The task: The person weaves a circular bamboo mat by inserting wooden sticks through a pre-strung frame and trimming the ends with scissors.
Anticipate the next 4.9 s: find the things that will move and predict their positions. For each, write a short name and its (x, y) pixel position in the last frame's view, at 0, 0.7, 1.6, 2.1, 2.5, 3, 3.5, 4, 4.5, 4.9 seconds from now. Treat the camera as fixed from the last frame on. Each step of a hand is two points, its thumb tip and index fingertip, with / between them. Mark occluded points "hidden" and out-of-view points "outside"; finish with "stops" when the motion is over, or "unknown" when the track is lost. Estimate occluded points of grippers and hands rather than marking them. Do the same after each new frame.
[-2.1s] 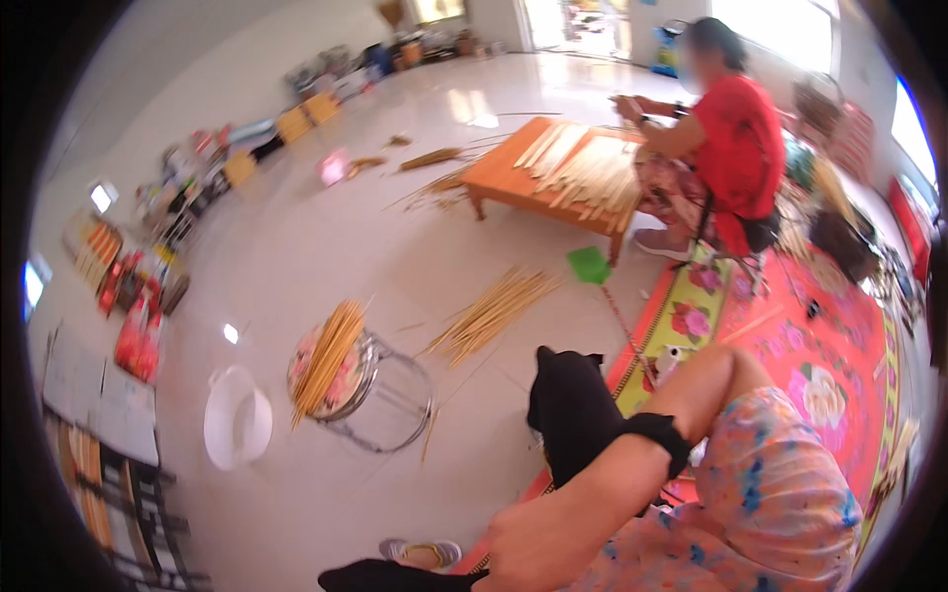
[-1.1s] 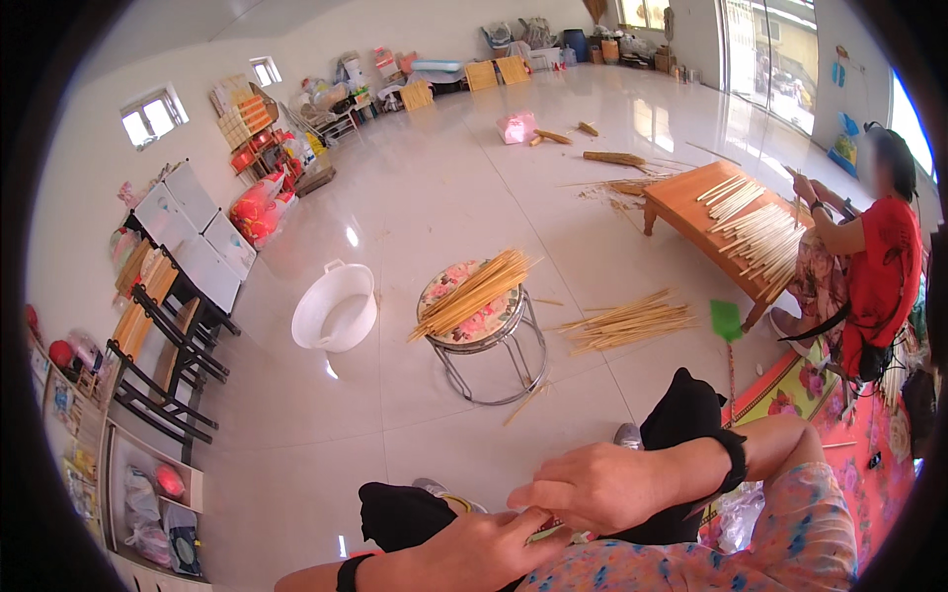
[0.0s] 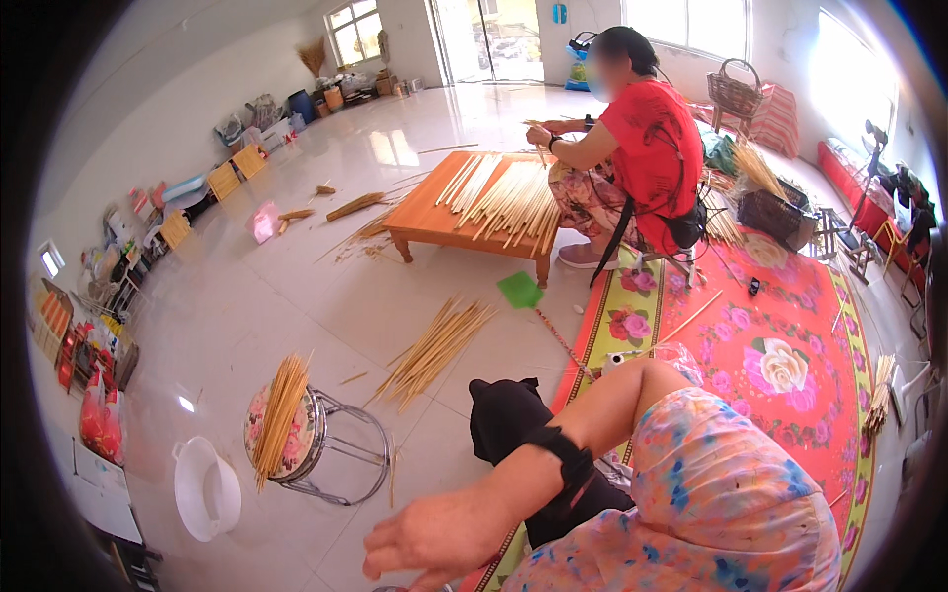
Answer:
left hand: outside outside outside outside outside outside outside outside outside/(455, 591) outside
right hand: outside/(395, 572) outside outside (511, 583)/(495, 582) outside outside outside (514, 588)/(497, 574) outside/(397, 589) (485, 518)/(479, 509)

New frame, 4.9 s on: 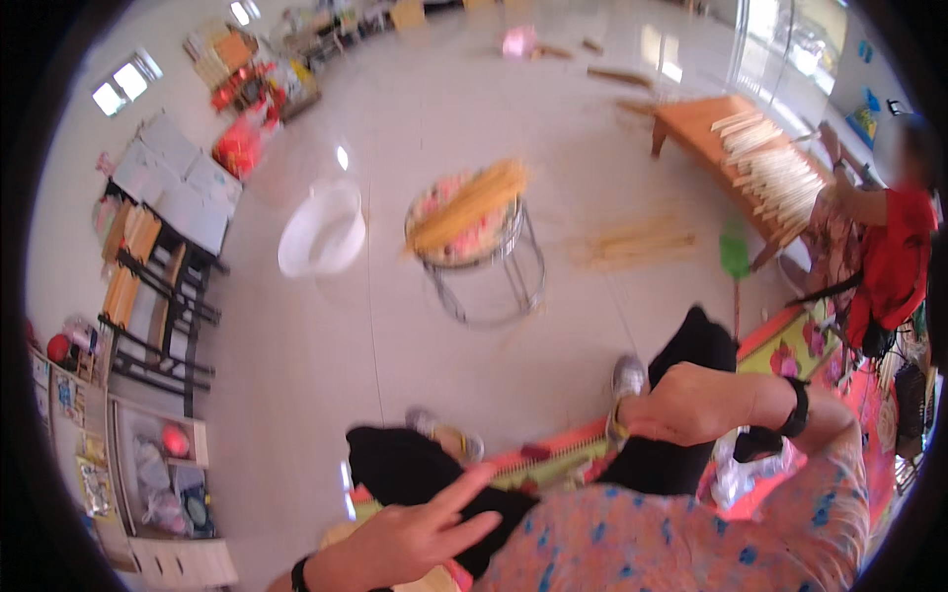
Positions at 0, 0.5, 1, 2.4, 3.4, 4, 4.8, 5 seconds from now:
silver metal thimble ring: hidden hidden hidden hidden (439, 462) (497, 443) (541, 423) (533, 426)
left hand: (463, 538)/(492, 515) (561, 526)/(597, 513) (510, 541)/(551, 507) (566, 545)/(588, 522) (396, 442)/(422, 366) (469, 448)/(449, 351) (552, 517)/(526, 426) (549, 517)/(530, 441)
right hand: (639, 438)/(637, 424) (558, 520)/(549, 484) (635, 485)/(633, 461) (549, 526)/(568, 486) (540, 445)/(536, 418) (507, 460)/(502, 426) (545, 447)/(535, 410) (537, 448)/(531, 419)

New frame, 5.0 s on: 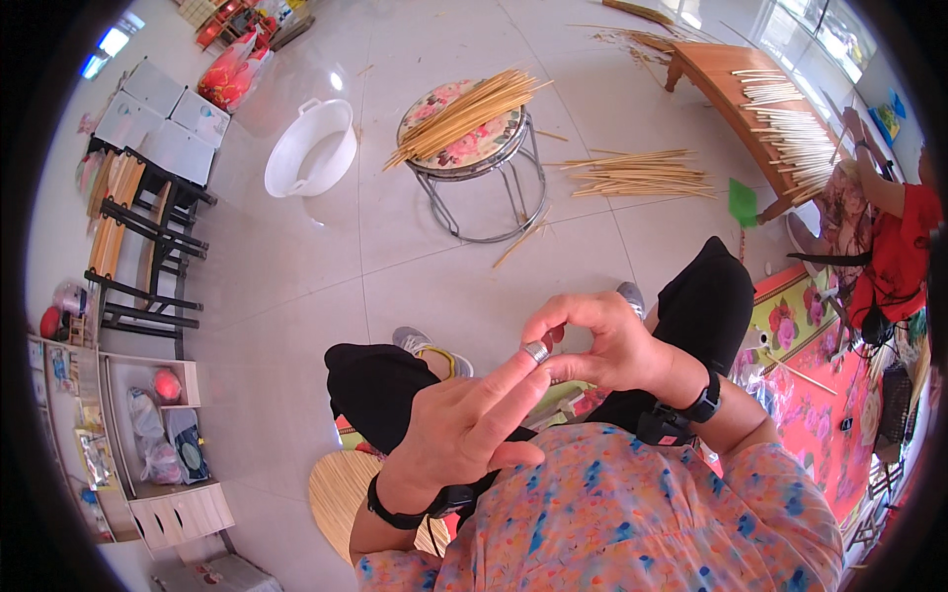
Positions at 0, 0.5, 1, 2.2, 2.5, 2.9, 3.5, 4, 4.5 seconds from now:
silver metal thimble ring: (535, 351) (545, 367) (547, 383) hidden hidden (558, 369) (543, 307) (531, 258) (535, 284)
green-handled scissors: hidden hidden hidden hidden (390, 438) (390, 438) (390, 438) (400, 430) (408, 434)
left hand: (548, 460)/(531, 369) (506, 443)/(545, 424) (523, 477)/(543, 479) (554, 450)/(562, 438) (587, 429)/(592, 378) (536, 406)/(529, 377) (414, 452)/(424, 435) (406, 448)/(403, 448) (432, 444)/(427, 449)
right hand: (537, 377)/(532, 343) (547, 385)/(547, 359) (550, 393)/(545, 375) (583, 376)/(589, 370) (594, 362)/(593, 354) (536, 382)/(528, 358) (484, 327)/(490, 330) (535, 266)/(517, 258) (538, 293)/(524, 270)

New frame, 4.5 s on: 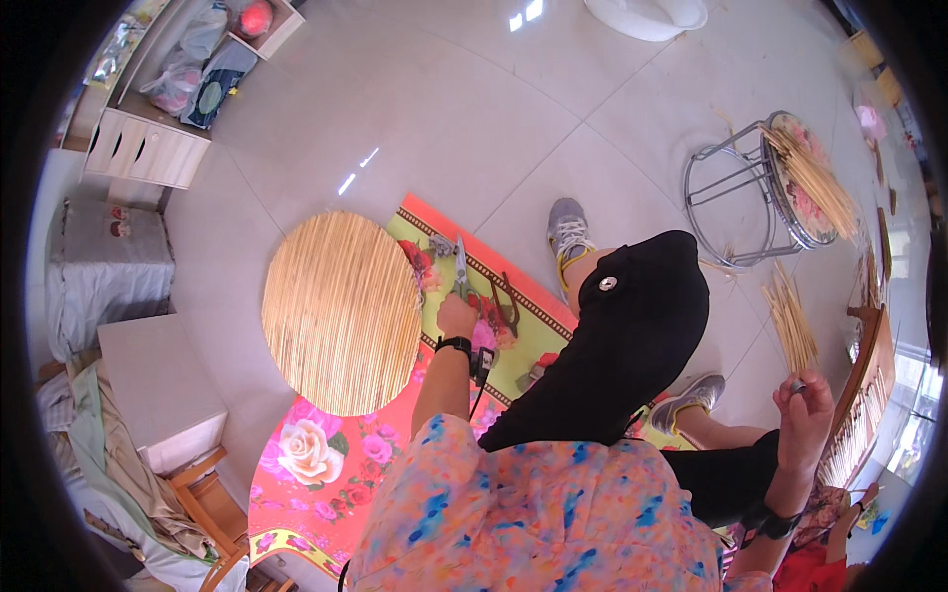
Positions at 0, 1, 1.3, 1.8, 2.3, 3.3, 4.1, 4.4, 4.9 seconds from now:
silver metal thimble ring: (797, 388) (830, 434) (829, 446) (815, 445) (831, 415) (840, 405) (836, 346) (829, 358) (814, 365)
green-handled scissors: (461, 277) (715, 432) (727, 433) (742, 425) (761, 402) (766, 387) (805, 377) (797, 391) (782, 406)
left hand: (469, 306)/(459, 305) (669, 454)/(684, 431) (682, 458)/(697, 432) (698, 430)/(720, 418) (727, 414)/(744, 397) (733, 400)/(746, 386) (764, 409)/(785, 380) (754, 415)/(771, 396) (730, 434)/(746, 419)
right hand: (792, 394)/(801, 372) (836, 447)/(831, 422) (830, 462)/(827, 437) (816, 459)/(811, 429) (827, 439)/(825, 407) (837, 411)/(835, 391) (777, 413)/(784, 417) (764, 419)/(771, 425) (748, 449)/(760, 444)

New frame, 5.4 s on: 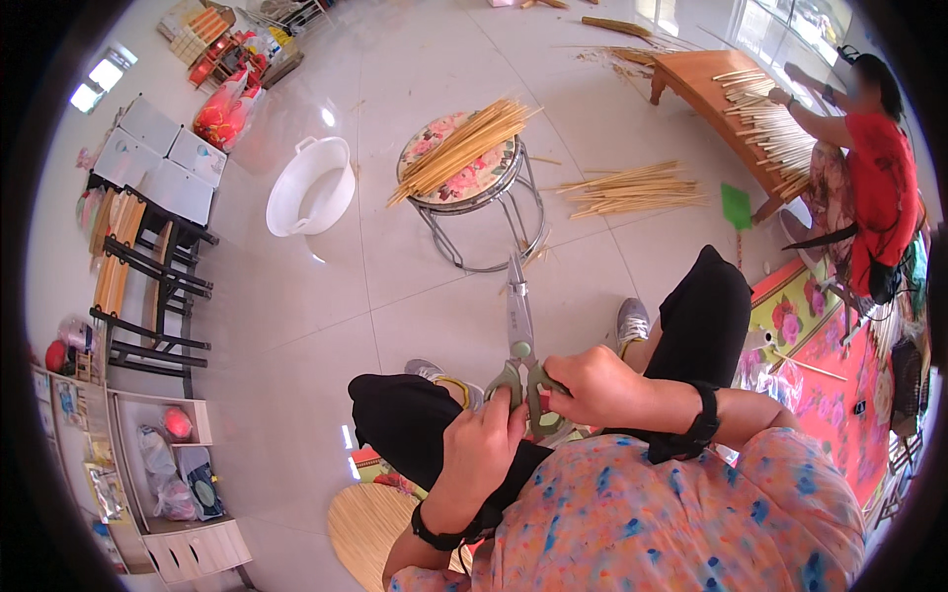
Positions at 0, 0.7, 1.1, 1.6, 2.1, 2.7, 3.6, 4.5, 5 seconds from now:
silver metal thimble ring: (517, 289) (527, 257) (541, 236) (503, 261) (496, 368) (492, 412) (476, 293) (566, 284) (582, 286)
green-handled scissors: (521, 351) (526, 323) (535, 309) (520, 335) (531, 415) (532, 468) (518, 358) (570, 415) (584, 420)
left hand: (523, 407)/(509, 392) (520, 401)/(508, 375) (514, 404)/(518, 385) (504, 398)/(504, 387) (519, 449)/(526, 469) (503, 507)/(513, 543) (492, 401)/(510, 447) (531, 444)/(520, 484) (542, 449)/(537, 494)
right hand: (553, 399)/(561, 384) (548, 374)/(554, 364) (553, 364)/(558, 354) (560, 375)/(567, 368) (558, 401)/(589, 440) (567, 463)/(606, 490) (554, 354)/(563, 373) (572, 305)/(550, 278) (569, 306)/(583, 270)

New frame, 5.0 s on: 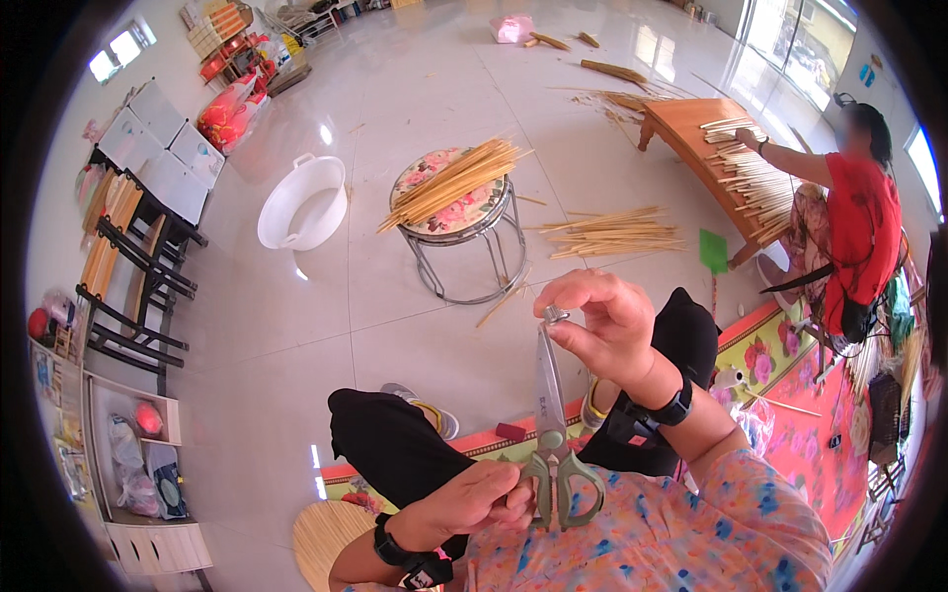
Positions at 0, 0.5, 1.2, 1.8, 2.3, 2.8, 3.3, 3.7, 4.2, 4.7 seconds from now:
silver metal thimble ring: (554, 315) (549, 329) (471, 330) (474, 380) (482, 409) (488, 403) (502, 349) (517, 362) (530, 276) (520, 291)
green-handled scissors: (551, 440) (557, 441) (499, 405) (504, 450) (513, 475) (515, 468) (520, 420) (528, 431) (356, 442) (338, 467)
left hand: (511, 464)/(505, 508) (516, 465)/(510, 508) (460, 441)/(471, 484) (468, 485)/(472, 525) (479, 513)/(486, 552) (485, 502)/(487, 538) (476, 446)/(477, 494) (487, 455)/(483, 497) (326, 468)/(365, 488) (347, 472)/(349, 472)
right hand: (541, 333)/(555, 301) (537, 340)/(552, 319) (539, 385)/(531, 406) (539, 445)/(581, 481) (552, 474)/(591, 505) (550, 468)/(591, 497) (547, 346)/(515, 370) (540, 352)/(493, 376) (554, 266)/(516, 299) (535, 281)/(505, 302)

